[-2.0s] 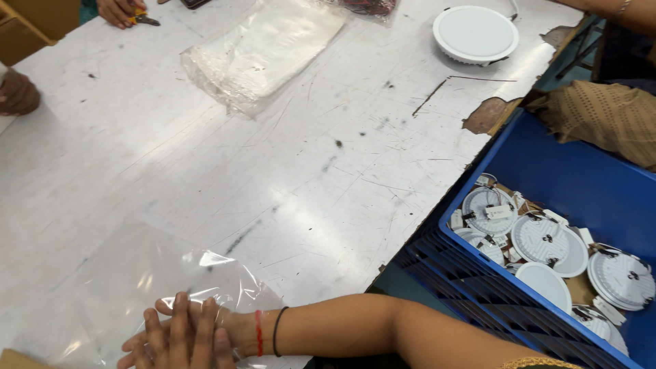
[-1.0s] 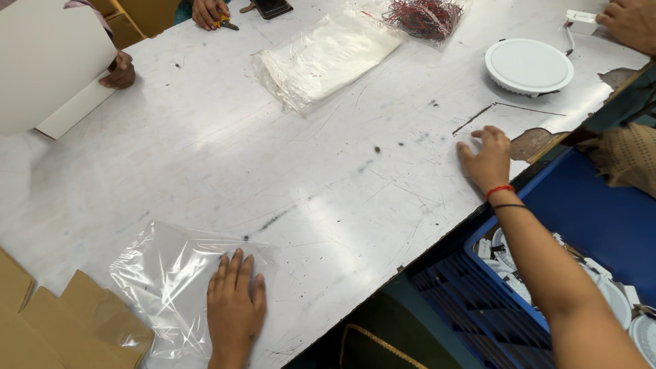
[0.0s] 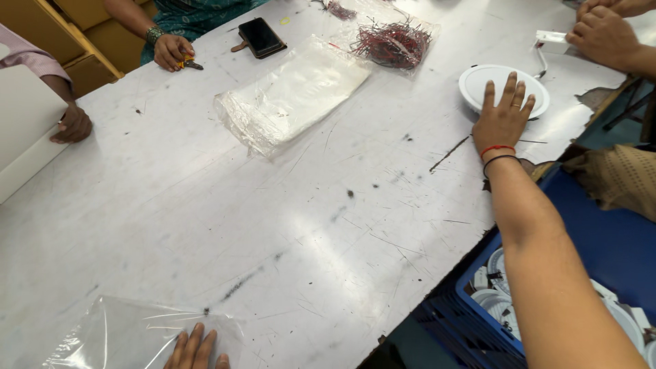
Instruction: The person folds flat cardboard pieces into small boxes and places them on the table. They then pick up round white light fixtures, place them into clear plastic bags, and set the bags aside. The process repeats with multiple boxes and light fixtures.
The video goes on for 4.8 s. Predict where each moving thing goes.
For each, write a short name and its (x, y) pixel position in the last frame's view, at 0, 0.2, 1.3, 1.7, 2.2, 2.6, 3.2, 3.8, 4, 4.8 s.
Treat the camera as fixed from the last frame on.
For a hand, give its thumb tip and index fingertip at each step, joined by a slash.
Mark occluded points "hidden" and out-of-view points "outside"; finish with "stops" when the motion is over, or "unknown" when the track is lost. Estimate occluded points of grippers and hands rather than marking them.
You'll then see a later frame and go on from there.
round white light fixture: (503, 90) (502, 94) (335, 232) (217, 297) (195, 297) (193, 299) outside outside outside (102, 346)
clear plastic bag: (138, 338) (138, 338) (138, 338) (138, 338) (138, 338) (138, 338) (138, 338) outside outside (134, 351)
left hand: (226, 348)/(212, 326) (219, 355)/(208, 334) (219, 343)/(211, 319) (219, 326)/(202, 300) (219, 324)/(204, 306) (217, 326)/(206, 295) (211, 320)/(204, 291) (225, 328)/(217, 294) (262, 348)/(239, 304) outside/(258, 354)
right hand: (489, 112)/(491, 86) (490, 116)/(490, 96) (343, 266)/(332, 234) (297, 261)/(259, 246) (268, 267)/(236, 250) (259, 279)/(234, 262) outside (319, 332)/(325, 313) (309, 316)/(315, 297) (183, 295)/(182, 273)

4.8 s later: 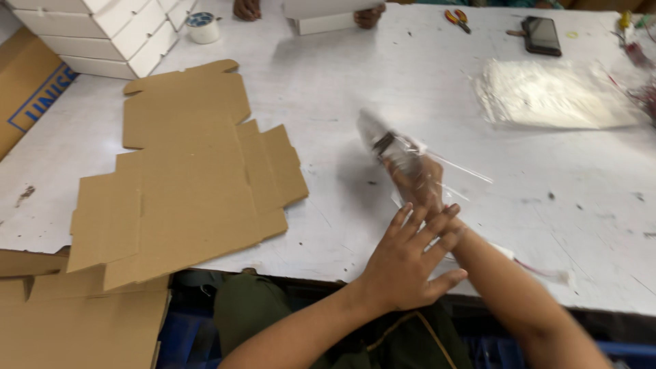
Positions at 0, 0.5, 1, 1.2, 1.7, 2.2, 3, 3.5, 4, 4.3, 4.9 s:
round white light fixture: (392, 149) (280, 75) (263, 39) (263, 39) hidden hidden hidden hidden hidden hidden hidden
clear plastic bag: (408, 164) (281, 78) (263, 38) (263, 38) (263, 38) hidden hidden hidden hidden hidden hidden
brown cardboard box blank: (190, 184) (190, 184) (190, 184) (193, 173) (285, 204) (415, 207) (412, 206) (400, 200) (388, 199) (396, 195) (389, 184)
stack of flat cardboard blanks: (285, 164) (285, 164) (285, 164) (285, 164) (301, 220) (410, 220) (403, 220) stops
left hand: (461, 274)/(459, 227) (406, 217)/(406, 185) (270, 158)/(245, 130) (129, 196)/(76, 200) (163, 279)/(143, 271) (304, 236)/(279, 223) (356, 227)/(337, 208) (350, 234)/(331, 206) (333, 232)/(331, 228) (327, 230)/(335, 247) (340, 238)/(326, 210)
right hand: (388, 167)/(393, 155) (285, 92)/(283, 66) (314, 187)/(321, 163) (300, 176)/(307, 169) (429, 229)/(432, 200) (537, 252)/(537, 239) (444, 264)/(465, 227) (382, 291)/(387, 282) (425, 307)/(421, 273) (418, 274)/(423, 259) (418, 255)/(442, 256)

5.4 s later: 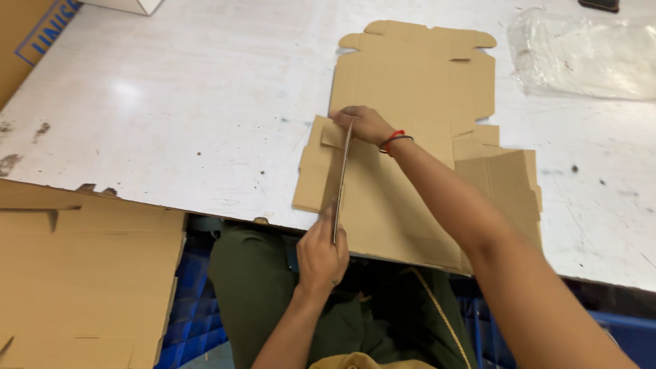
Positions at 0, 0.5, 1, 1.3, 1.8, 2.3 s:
brown cardboard box blank: (410, 154) (419, 155) (423, 162) (415, 157) (412, 166) (394, 166)
left hand: (338, 225)/(334, 199) (338, 214)/(335, 191) (377, 238)/(374, 196) (353, 184)/(339, 158) (448, 298)/(431, 254) (456, 273)/(431, 250)
right hand: (335, 115)/(341, 124) (355, 142)/(365, 147) (365, 173)/(361, 166) (417, 176)/(414, 177) (469, 162)/(488, 170) (494, 159)/(520, 144)

